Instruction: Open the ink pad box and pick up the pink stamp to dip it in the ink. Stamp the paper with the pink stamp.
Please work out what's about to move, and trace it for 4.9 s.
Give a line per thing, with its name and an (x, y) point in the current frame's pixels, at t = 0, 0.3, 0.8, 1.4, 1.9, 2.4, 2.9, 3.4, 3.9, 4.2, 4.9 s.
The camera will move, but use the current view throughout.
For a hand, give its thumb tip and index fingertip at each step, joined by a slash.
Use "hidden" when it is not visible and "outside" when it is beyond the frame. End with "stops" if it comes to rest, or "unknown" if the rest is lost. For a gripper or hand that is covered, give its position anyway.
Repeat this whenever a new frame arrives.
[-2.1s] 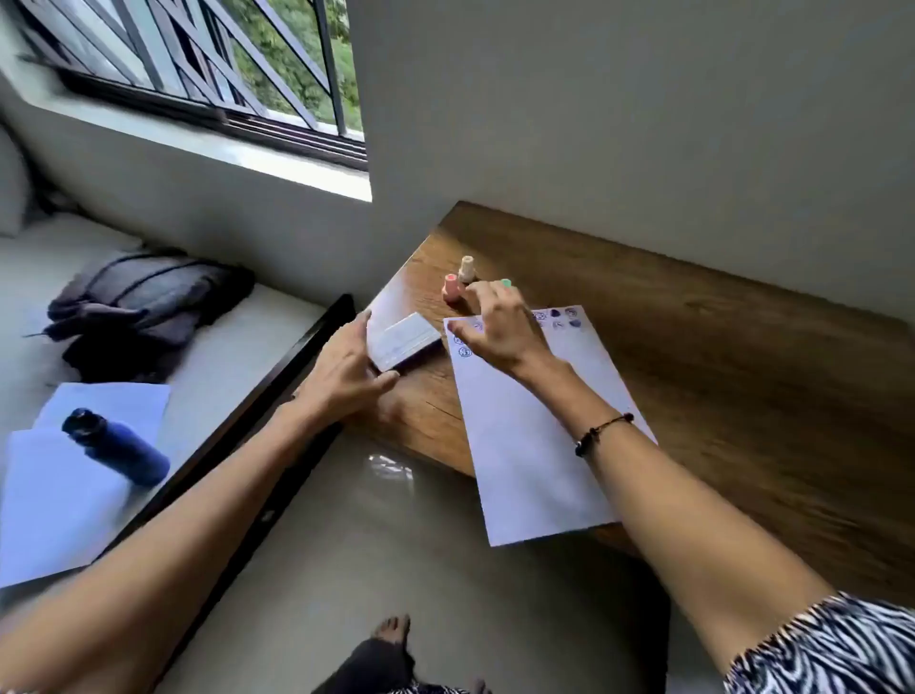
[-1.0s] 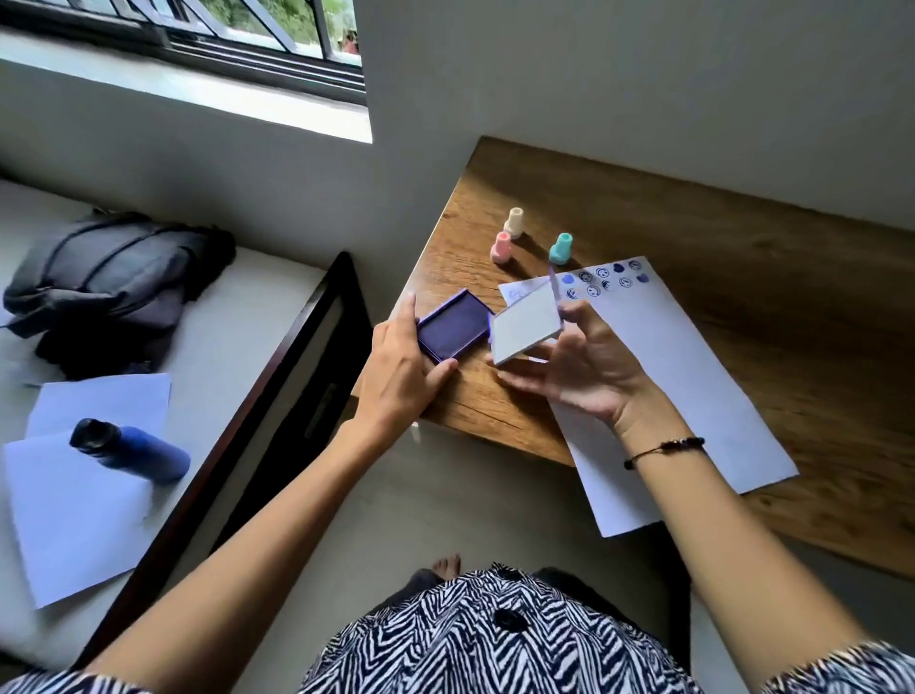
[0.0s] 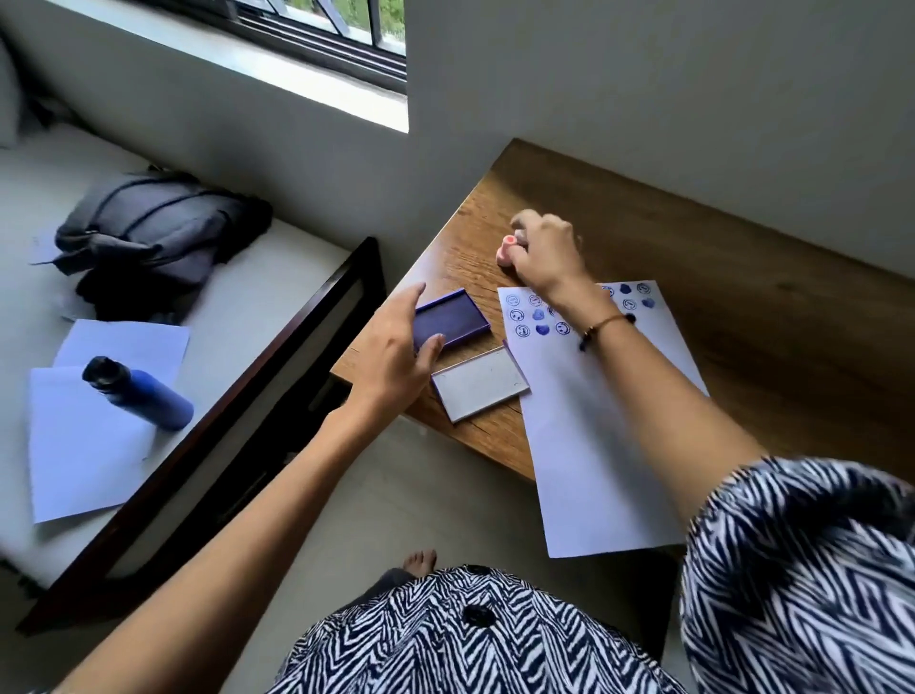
pink stamp: (508, 250) (478, 255) (439, 289) (463, 284) (481, 280) (621, 335) (589, 331) (586, 334) (644, 333) (618, 348) (559, 332)
pink stamp cap: hidden (469, 257) (425, 290) (389, 305) (418, 320) hidden hidden hidden hidden (580, 357) (546, 333)
left hand: (437, 333)/(416, 279) (428, 299)/(427, 272) (430, 289)/(429, 285) (388, 305)/(394, 303) (423, 324)/(426, 320) (590, 402)/(578, 397) (586, 404)/(573, 398) (586, 408)/(573, 395) (587, 404)/(575, 395) (584, 366)/(578, 361) (553, 327)/(562, 336)
right hand: (514, 241)/(514, 224) (477, 251)/(477, 245) (444, 281)/(445, 287) (443, 302)/(435, 302) (486, 279)/(482, 273) (619, 334)/(614, 325) (596, 321)/(590, 318) (599, 320)/(591, 314) (638, 328)/(633, 325) (610, 339)/(614, 334) (553, 321)/(552, 317)

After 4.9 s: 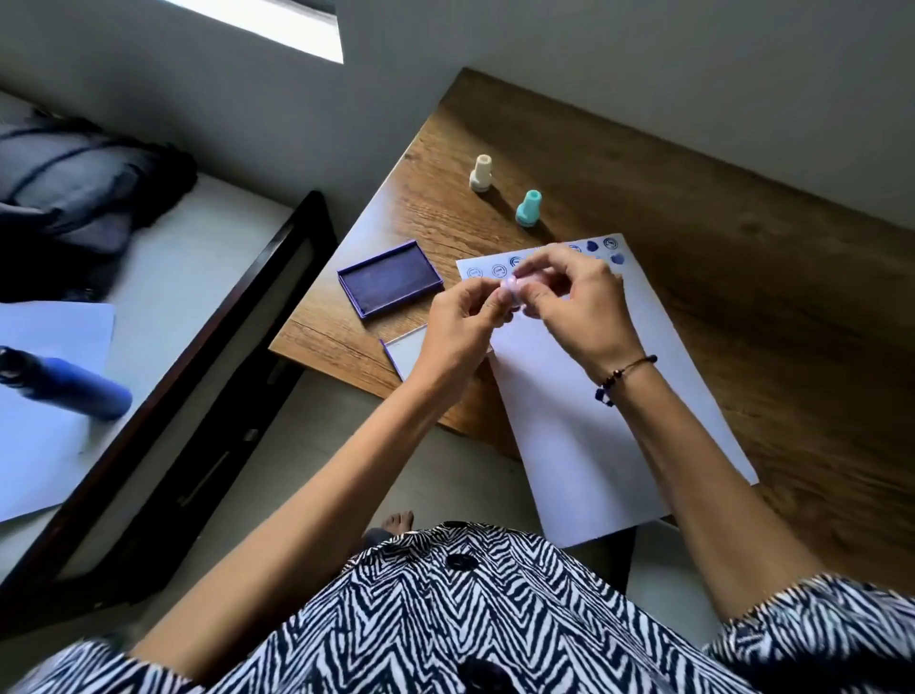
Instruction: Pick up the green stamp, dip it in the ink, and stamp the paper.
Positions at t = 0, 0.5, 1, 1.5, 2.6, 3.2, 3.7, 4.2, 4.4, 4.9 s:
pink stamp: (522, 288) (463, 234) stops
green stamp: (529, 208) (508, 220) (482, 234) (424, 240) (567, 262) (574, 282) (570, 282) (646, 273) (622, 304) (563, 313)
green stamp cap: hidden hidden (467, 237) (394, 300) (532, 315) (580, 355) (576, 352) (574, 342) (558, 314) (540, 316)
left hand: (515, 284)/(525, 292) (427, 244)/(437, 229) (452, 260)/(458, 241) (383, 284)/(397, 285) (530, 323)/(528, 308) (576, 350)/(570, 337) (574, 349)/(566, 334) (568, 342)/(565, 330) (552, 316)/(560, 310) (533, 313)/(548, 315)
right hand: (515, 276)/(514, 272) (475, 209)/(480, 174) (480, 232)/(476, 221) (427, 240)/(413, 229) (562, 266)/(557, 252) (583, 276)/(573, 269) (586, 271)/(572, 261) (639, 277)/(633, 264) (611, 300)/(614, 289) (554, 308)/(553, 291)

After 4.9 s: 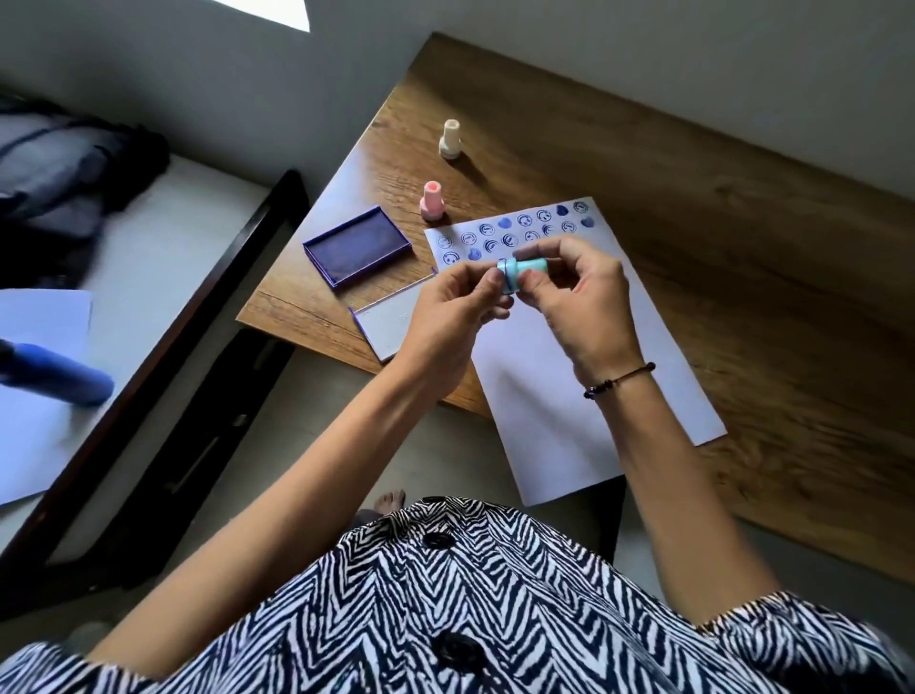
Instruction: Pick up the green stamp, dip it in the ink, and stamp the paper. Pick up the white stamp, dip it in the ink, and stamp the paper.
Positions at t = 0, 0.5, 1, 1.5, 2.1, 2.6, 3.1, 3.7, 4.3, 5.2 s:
green stamp: (526, 272) (474, 190) (460, 199) stops
white stamp: (450, 139) (450, 139) (414, 175) (372, 216) (343, 203) (353, 227) (341, 242) (568, 232) (562, 244) (622, 230)
green stamp cap: (505, 276) (462, 197) hidden hidden hidden hidden hidden hidden hidden hidden
pale yellow stamp cap: hidden hidden hidden (349, 213) (302, 239) (301, 255) (305, 263) (546, 309) stops
left hand: (498, 274)/(512, 275) (411, 215)/(422, 209) (374, 225)/(388, 209) (350, 217)/(348, 190) (303, 236)/(305, 236) (299, 255)/(309, 258) (302, 264)/(312, 265) (548, 301)/(528, 297) (543, 297)/(525, 292) (542, 296)/(524, 295)
right hand: (518, 267)/(517, 252) (478, 184)/(467, 173) (445, 135)/(439, 121) (358, 205)/(356, 194) (329, 202)/(319, 193) (341, 213)/(326, 219) (329, 229)/(320, 235) (566, 230)/(562, 223) (570, 236)/(562, 229) (612, 234)/(610, 221)

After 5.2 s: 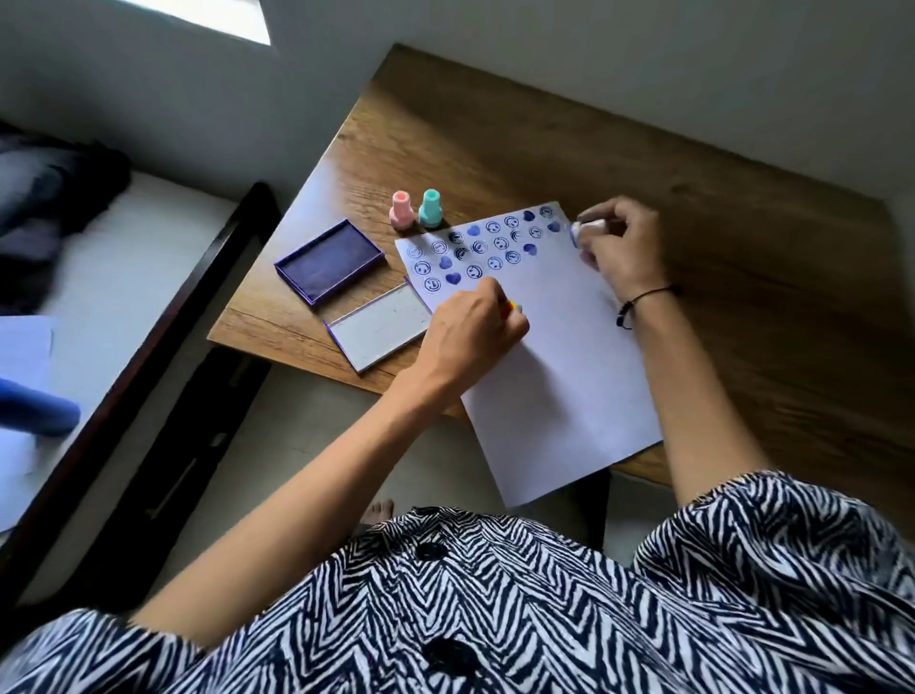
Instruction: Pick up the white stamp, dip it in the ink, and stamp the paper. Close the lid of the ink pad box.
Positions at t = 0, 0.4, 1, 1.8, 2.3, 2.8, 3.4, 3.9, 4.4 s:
white ink pad lid: (380, 328) (380, 328) (380, 328) (402, 308) (398, 265) (380, 250) (332, 277) (333, 278) (320, 264)
white stamp: (588, 232) (551, 262) (482, 237) (459, 200) stops
pale yellow stamp cap: (515, 306) (512, 271) (463, 240) hidden hidden hidden hidden hidden hidden
left hand: (514, 300)/(497, 299) (511, 267)/(518, 275) (462, 237)/(469, 238) (412, 311)/(381, 294) (430, 287)/(367, 237) (383, 282)/(310, 205) (325, 322)/(264, 215) (318, 324)/(262, 214) (310, 303)/(267, 208)
right hand: (578, 236)/(575, 224) (543, 257)/(546, 248) (469, 229)/(467, 218) (467, 191)/(482, 152) (425, 219)/(371, 251) (383, 213)/(370, 235) (305, 296)/(349, 246) (310, 297)/(355, 246) (295, 286)/(343, 225)

